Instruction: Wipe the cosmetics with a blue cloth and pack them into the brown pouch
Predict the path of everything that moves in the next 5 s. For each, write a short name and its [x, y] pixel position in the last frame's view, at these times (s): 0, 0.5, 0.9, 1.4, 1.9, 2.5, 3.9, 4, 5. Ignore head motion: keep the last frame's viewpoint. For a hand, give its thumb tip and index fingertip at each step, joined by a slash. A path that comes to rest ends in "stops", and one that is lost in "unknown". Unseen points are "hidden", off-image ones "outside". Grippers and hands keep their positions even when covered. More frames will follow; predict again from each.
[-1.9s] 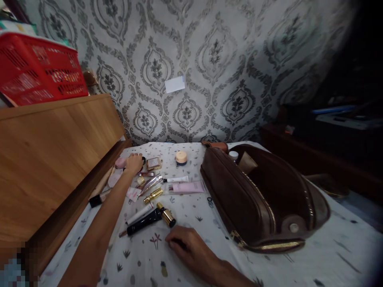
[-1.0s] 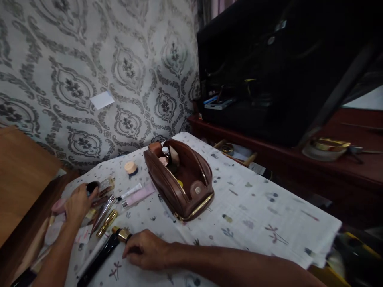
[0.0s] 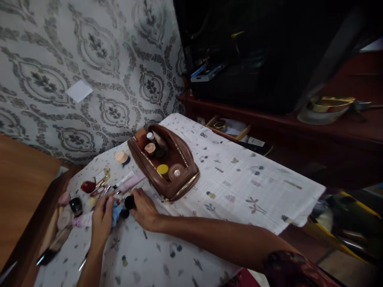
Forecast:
blue cloth: [117, 214] [136, 206] [131, 202] [124, 202] [123, 203] [123, 203] [123, 216] [123, 217] [140, 187]
small round black jar: [130, 203] [134, 204] [136, 206] [132, 204] [131, 198] [131, 197] [123, 199] [123, 201] hidden
left hand: [109, 195]/[114, 192] [128, 194]/[131, 192] [127, 194]/[130, 193] [119, 195]/[124, 194] stops
right hand: [133, 209]/[129, 197] [137, 206]/[131, 201] [136, 207]/[129, 200] [129, 214]/[125, 194] [131, 206]/[126, 194] [131, 204]/[127, 194] [121, 208]/[121, 195] [119, 211]/[118, 197] [163, 158]/[157, 157]

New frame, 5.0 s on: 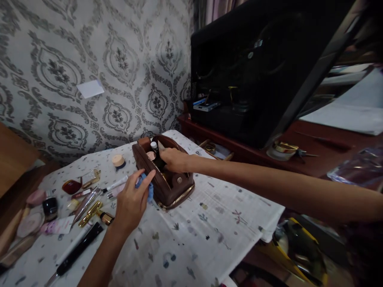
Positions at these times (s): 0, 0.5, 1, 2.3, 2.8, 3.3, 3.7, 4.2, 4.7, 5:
blue cloth: [148, 189] [147, 191] [146, 192] [151, 186] [107, 215] [77, 240] [91, 225] [107, 209] [75, 238] [51, 261]
left hand: [145, 185]/[154, 171] [143, 187]/[151, 173] [143, 187]/[151, 173] [144, 185]/[155, 171] [101, 209]/[110, 202] [78, 248]/[81, 228] [63, 231]/[71, 222] [109, 219]/[114, 215] [48, 262]/[59, 245] [50, 266]/[59, 254]

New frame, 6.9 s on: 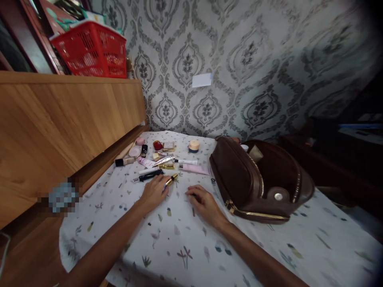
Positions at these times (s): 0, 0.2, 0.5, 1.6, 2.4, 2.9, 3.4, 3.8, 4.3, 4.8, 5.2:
blue cloth: [165, 188] [165, 187] [166, 187] [144, 151] [145, 149] [171, 173] [186, 176] [194, 184] [185, 187] stops
black bottle with silver cap: [144, 149] [144, 149] [144, 149] [144, 149] [148, 144] [181, 166] [197, 182] [203, 183] [197, 183] stops
left hand: [165, 187]/[172, 179] [166, 187]/[172, 178] [166, 186]/[173, 179] [147, 150]/[145, 147] [150, 149]/[145, 149] [175, 172]/[176, 163] [191, 171]/[190, 164] [199, 188]/[200, 179] [188, 194]/[191, 184] [187, 191]/[192, 183] [184, 188]/[191, 179]
right hand: [190, 195]/[184, 196] [190, 196]/[185, 196] [190, 195]/[185, 196] [189, 192]/[183, 191] [190, 187]/[184, 187] [195, 178]/[193, 174] [203, 176]/[204, 185] [204, 177]/[205, 187] [207, 176]/[205, 185] [207, 175]/[206, 184] [208, 175]/[208, 184]

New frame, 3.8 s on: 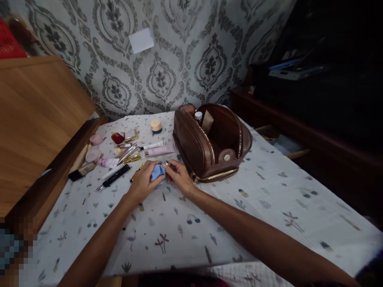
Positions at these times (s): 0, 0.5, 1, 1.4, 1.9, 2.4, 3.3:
blue cloth: [157, 171] [150, 177] [149, 178] [150, 177] [149, 178] [138, 194] hidden
black bottle with silver cap: [165, 167] [159, 170] [158, 169] [159, 168] [159, 171] [154, 182] [177, 165]
left hand: [162, 174]/[162, 164] [153, 183]/[156, 172] [152, 181]/[156, 170] [150, 178]/[154, 166] [152, 173]/[155, 169] [147, 179]/[161, 187] unknown
right hand: [161, 164]/[167, 171] [162, 163]/[166, 169] [162, 161]/[167, 167] [163, 160]/[169, 167] [158, 166]/[163, 171] [158, 167]/[160, 170] [187, 156]/[186, 158]

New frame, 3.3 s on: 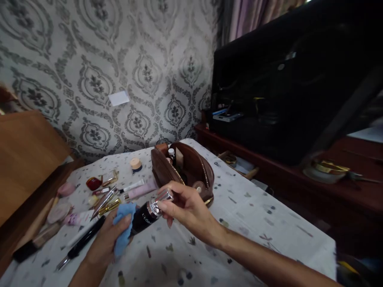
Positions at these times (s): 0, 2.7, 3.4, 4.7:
blue cloth: hidden [168, 189] [168, 189] [164, 200]
black bottle with silver cap: [150, 212] [172, 157] [173, 159] [177, 156]
right hand: [156, 204]/[158, 202] [173, 162]/[168, 157] [173, 163]/[166, 156] [179, 167]/[189, 179]

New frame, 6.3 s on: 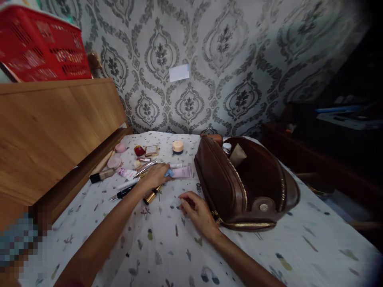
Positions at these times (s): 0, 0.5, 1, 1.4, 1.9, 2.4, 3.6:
blue cloth: [169, 173] [160, 186] [138, 170] [147, 174] [117, 169] hidden [172, 165]
long pink squeeze tube: [179, 172] [174, 183] stops
left hand: [170, 177]/[169, 173] [165, 185]/[165, 184] [137, 171]/[142, 167] [147, 173]/[153, 167] [118, 163]/[119, 161] unknown

